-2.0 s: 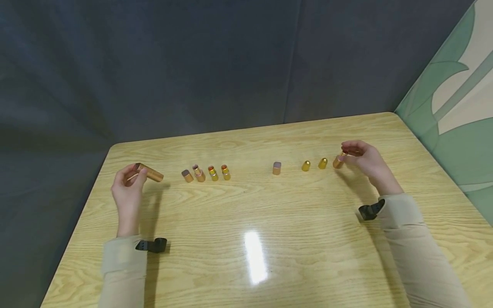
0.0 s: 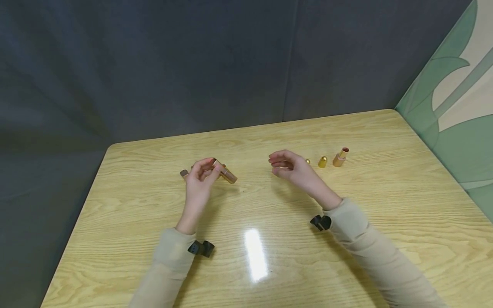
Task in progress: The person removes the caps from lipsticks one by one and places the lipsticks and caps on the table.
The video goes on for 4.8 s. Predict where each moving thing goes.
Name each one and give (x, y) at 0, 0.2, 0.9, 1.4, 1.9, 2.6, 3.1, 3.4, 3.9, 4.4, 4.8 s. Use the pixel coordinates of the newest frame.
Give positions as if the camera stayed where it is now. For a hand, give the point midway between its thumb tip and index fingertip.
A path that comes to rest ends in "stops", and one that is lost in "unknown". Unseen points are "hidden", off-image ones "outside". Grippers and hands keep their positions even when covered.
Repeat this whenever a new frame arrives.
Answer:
rose-gold lipstick cap: (220, 168) (226, 168) (241, 171) (245, 171) (244, 170) (244, 171) (243, 169) (241, 168) (230, 163) (222, 162) (216, 163)
rose-gold lipstick with red tip: (230, 177) (236, 178) (250, 182) (253, 183) (254, 184) (254, 185) (254, 183) (254, 183) (253, 178) (264, 171) (273, 165)
left hand: (222, 164) (229, 165) (244, 167) (247, 167) (247, 166) (247, 166) (246, 164) (245, 163) (233, 158) (225, 158) (218, 158)
right hand: (277, 164) (271, 167) (259, 177) (254, 179) (254, 181) (253, 179) (254, 179) (256, 180) (260, 180) (268, 171) (275, 162)

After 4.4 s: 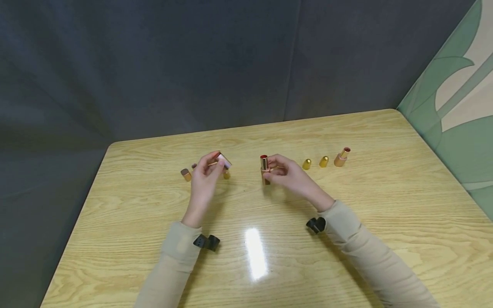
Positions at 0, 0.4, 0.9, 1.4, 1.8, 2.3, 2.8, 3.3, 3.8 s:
rose-gold lipstick cap: (223, 161) (217, 162) (205, 163) (192, 166) (183, 168) (173, 169) (168, 170) (169, 173) (171, 177)
rose-gold lipstick with red tip: (265, 170) (274, 164) (283, 160) (292, 155) (299, 152) (311, 146) (324, 141) (339, 137) (354, 137)
left hand: (227, 157) (219, 157) (207, 159) (194, 161) (186, 164) (176, 165) (172, 167) (174, 168) (175, 172)
right hand: (269, 170) (277, 162) (286, 157) (298, 150) (304, 145) (315, 140) (330, 134) (347, 129) (361, 128)

